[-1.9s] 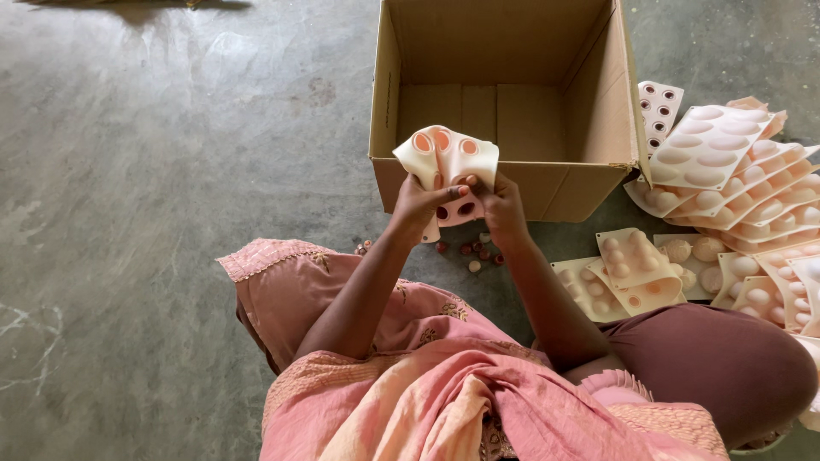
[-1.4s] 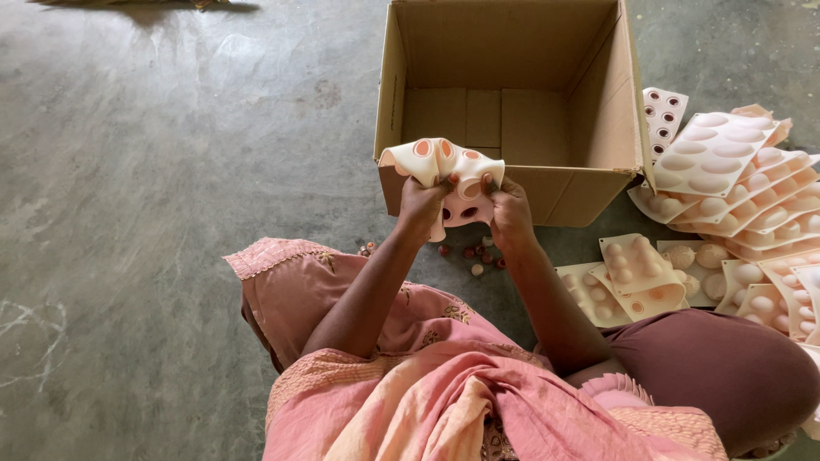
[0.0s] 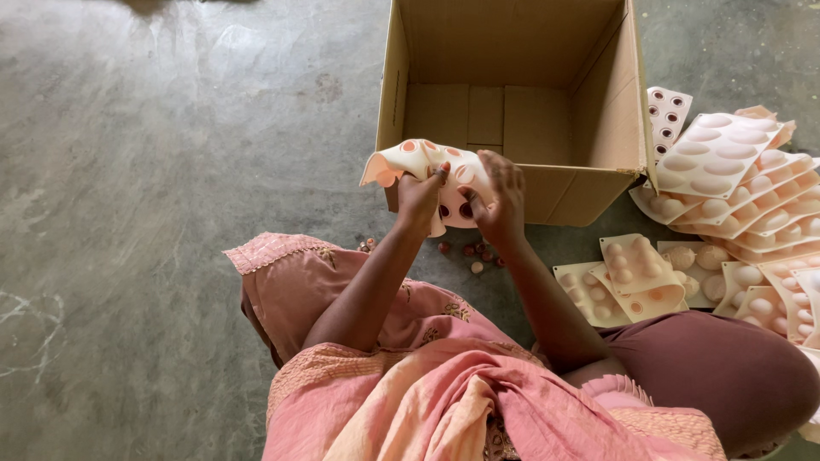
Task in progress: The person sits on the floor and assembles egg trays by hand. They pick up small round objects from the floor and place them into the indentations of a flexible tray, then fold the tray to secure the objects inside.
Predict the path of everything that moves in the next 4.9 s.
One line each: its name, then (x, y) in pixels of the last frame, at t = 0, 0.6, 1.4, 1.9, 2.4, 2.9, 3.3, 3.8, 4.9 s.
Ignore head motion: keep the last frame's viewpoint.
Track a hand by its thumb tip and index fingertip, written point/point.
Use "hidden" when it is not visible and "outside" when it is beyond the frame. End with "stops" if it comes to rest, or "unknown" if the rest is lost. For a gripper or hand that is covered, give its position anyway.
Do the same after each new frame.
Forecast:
pale silicone mold with round cavities: (438, 173) (435, 162) (424, 162) (441, 159) (487, 133) (456, 137) (459, 140) (454, 141) (440, 155)
small white molded piece: (465, 174) (511, 169) hidden hidden hidden hidden hidden hidden hidden
small round maroon molded piece: hidden (429, 212) (430, 206) (430, 188) (439, 150) (441, 149) (444, 156) (444, 161) (476, 166)
small round maroon molded piece: (443, 211) (438, 201) (445, 196) (461, 177) (473, 150) hidden hidden hidden (446, 166)
small round maroon molded piece: (466, 210) (458, 192) (453, 189) (490, 170) (507, 152) hidden hidden hidden hidden
left hand: (447, 163)/(446, 169) (436, 164)/(431, 156) (427, 164)/(421, 150) (426, 163)/(423, 146) (426, 142)/(431, 140) (425, 141)/(427, 143) (429, 146)/(430, 147) (426, 146)/(428, 143) (421, 139)/(422, 139)
right hand: (461, 187)/(483, 154) (524, 164)/(520, 160) (473, 198)/(472, 207) (498, 177)/(483, 172) (505, 159)/(511, 134) (445, 170)/(457, 144) (433, 170)/(450, 143) (433, 168)/(449, 143) (473, 166)/(471, 151)

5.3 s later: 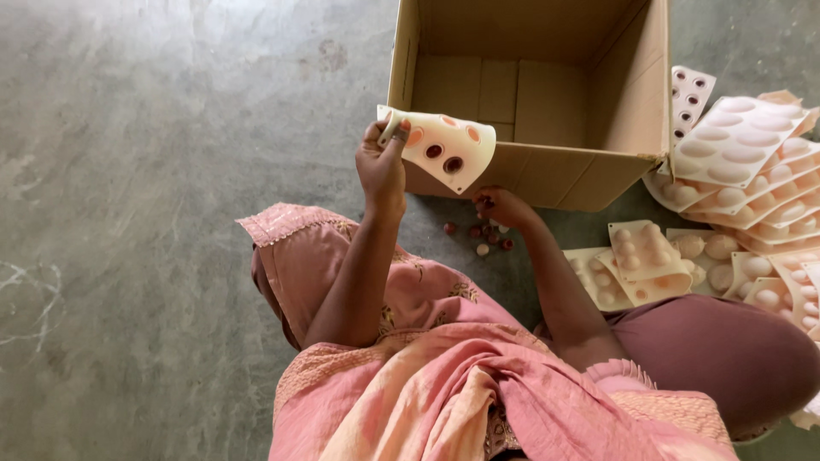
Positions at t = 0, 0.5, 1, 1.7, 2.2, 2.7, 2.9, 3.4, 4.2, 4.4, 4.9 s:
small round maroon molded piece: (433, 151) (429, 157) (436, 148) (435, 141) (449, 145) (454, 150) (455, 152) (462, 152) (510, 169) (495, 214) hidden
left hand: (402, 123)/(404, 122) (401, 126)/(400, 122) (393, 121)/(394, 120) (423, 131)/(434, 136) (437, 135)/(443, 137) (441, 142)/(441, 141) (440, 145)/(441, 140) (441, 142)/(444, 142) (421, 139)/(428, 140) stops
right hand: (479, 208)/(475, 204) (462, 215)/(466, 199) (484, 155)/(456, 139) (478, 146)/(481, 156) (442, 169)/(460, 134) (447, 164)/(467, 134) (442, 168)/(464, 136) (472, 153)/(465, 135) (495, 185)/(495, 173) (486, 225)/(488, 218) (463, 225)/(465, 215)

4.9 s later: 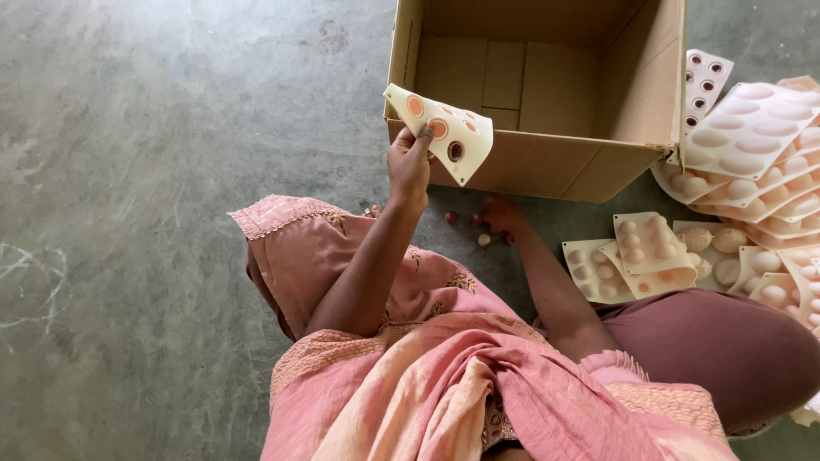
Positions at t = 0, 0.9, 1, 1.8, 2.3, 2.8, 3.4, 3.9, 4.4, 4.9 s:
pale silicone mold with round cavities: (445, 131) (442, 123) (442, 122) (435, 120) (435, 125) (439, 133) (442, 139) (507, 121) (678, 157) (686, 132)
small round maroon molded piece: (455, 151) (458, 138) (458, 137) (460, 147) (475, 146) (500, 202) hidden hidden hidden hidden
left hand: (429, 124)/(434, 123) (445, 130)/(429, 114) (444, 129)/(429, 115) (443, 135)/(431, 123) (443, 131)/(429, 117) (434, 135)/(414, 118) (438, 141)/(423, 118) (515, 214)/(516, 158) outside (749, 427)/(783, 419)
right hand: (469, 212)/(472, 202) (471, 145)/(467, 146) (471, 151)/(480, 165) (449, 161)/(469, 127) (461, 155)/(474, 131) (493, 205)/(492, 202) (494, 195)/(501, 192) (525, 126)/(512, 124) (758, 68)/(721, 53) (760, 61)/(730, 44)

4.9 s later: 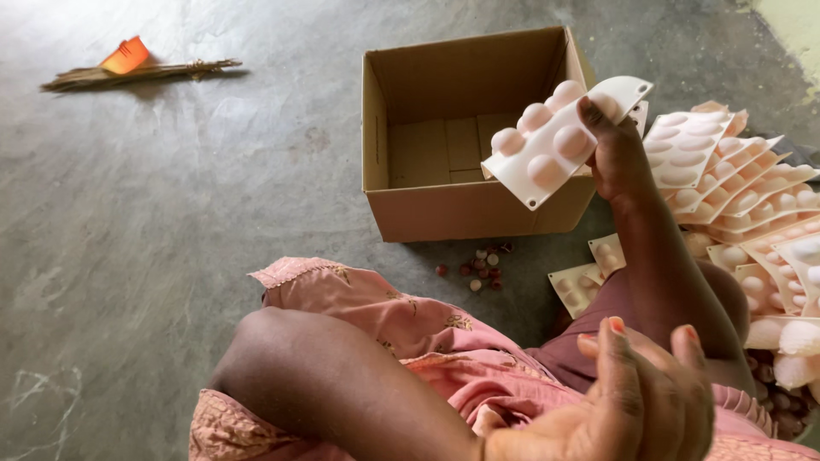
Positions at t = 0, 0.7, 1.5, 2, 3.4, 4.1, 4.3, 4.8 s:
pale silicone mold with round cavities: (557, 143) (573, 104) (709, 143) (687, 228) (605, 251) stops
pale silicone mold with pointed cavities: (638, 118) (638, 118) (638, 118) (638, 118) (638, 118) (609, 112) (611, 110) (656, 86)
left hand: (614, 313)/(621, 293) (452, 229)/(449, 193) (463, 224)/(460, 177) (481, 238)/(481, 193) (471, 233)/(478, 203) (473, 241)/(477, 210) (472, 242)/(478, 209) (477, 250)/(477, 204)
right hand: (595, 92)/(580, 86) (611, 81)/(595, 67) (767, 120)/(778, 108) (712, 219)/(717, 209) (603, 196)/(603, 181) (584, 182)/(587, 178) (589, 170)/(591, 174) (681, 90)/(674, 99)

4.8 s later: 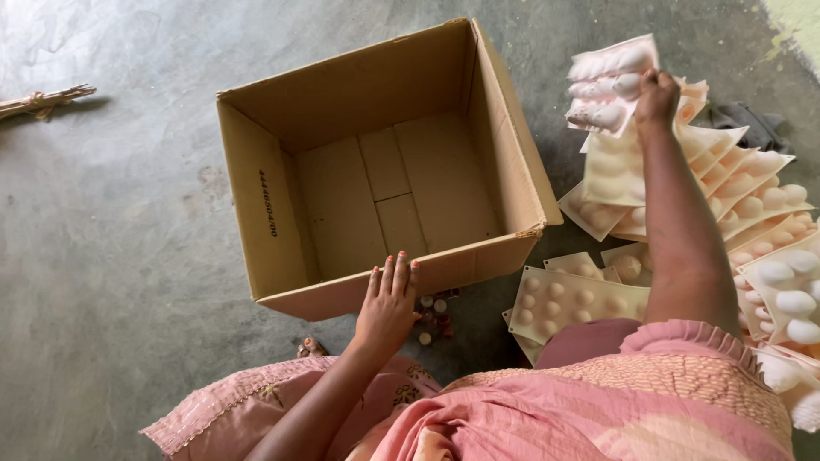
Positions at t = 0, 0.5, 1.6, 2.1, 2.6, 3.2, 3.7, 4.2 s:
pale silicone mold with pointed cavities: (611, 87) (615, 151) outside (386, 441) (386, 413) (389, 408) (393, 402) (359, 450)
left hand: (419, 313)/(411, 263) (405, 313)/(390, 262) (412, 314)/(362, 275) (392, 303)/(384, 276) (382, 290)/(393, 275) (374, 284)/(391, 276) (378, 282)/(393, 278) (369, 281)/(386, 278)
right hand: (646, 67)/(638, 78) (690, 68)/(672, 70) (454, 248)/(446, 261) (439, 244)/(432, 257) (421, 238)/(418, 251) (417, 238)/(410, 248) (414, 238)/(411, 252) (383, 344)/(394, 295)

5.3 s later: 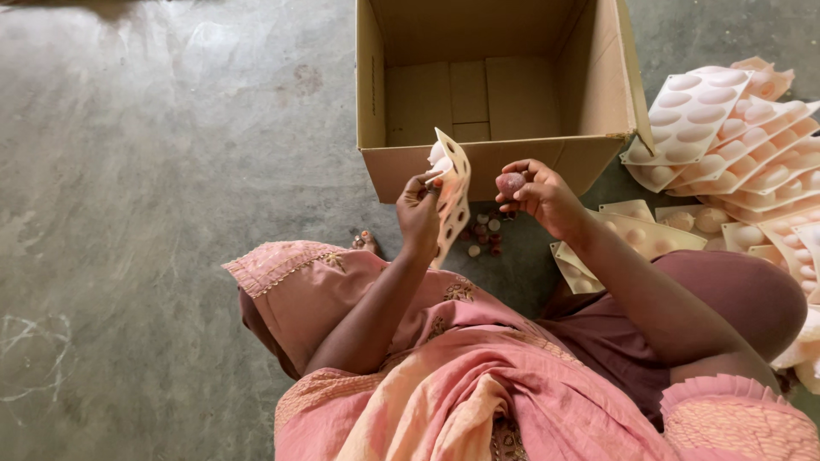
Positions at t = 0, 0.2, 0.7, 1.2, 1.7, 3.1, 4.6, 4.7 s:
pale silicone mold with pointed cavities: (450, 196) (450, 182) (466, 188) (459, 185) (467, 190) (486, 221) (484, 237) (481, 239)
pointed maroon molded piece: (510, 183) (520, 193) (524, 230) (526, 233) hidden hidden hidden hidden
left hand: (438, 178)/(443, 173) (437, 183)/(439, 172) (445, 184)/(448, 174) (443, 186)/(446, 176) (449, 188)/(454, 179) (475, 203)/(452, 169) (470, 221)/(466, 223) (471, 221)/(467, 223)
right hand: (519, 190)/(506, 170) (516, 194)/(512, 185) (510, 228)/(520, 227) (517, 230)/(525, 238) (499, 190)/(506, 179) (497, 205)/(482, 182) (495, 210)/(484, 199) (494, 206)/(485, 196)

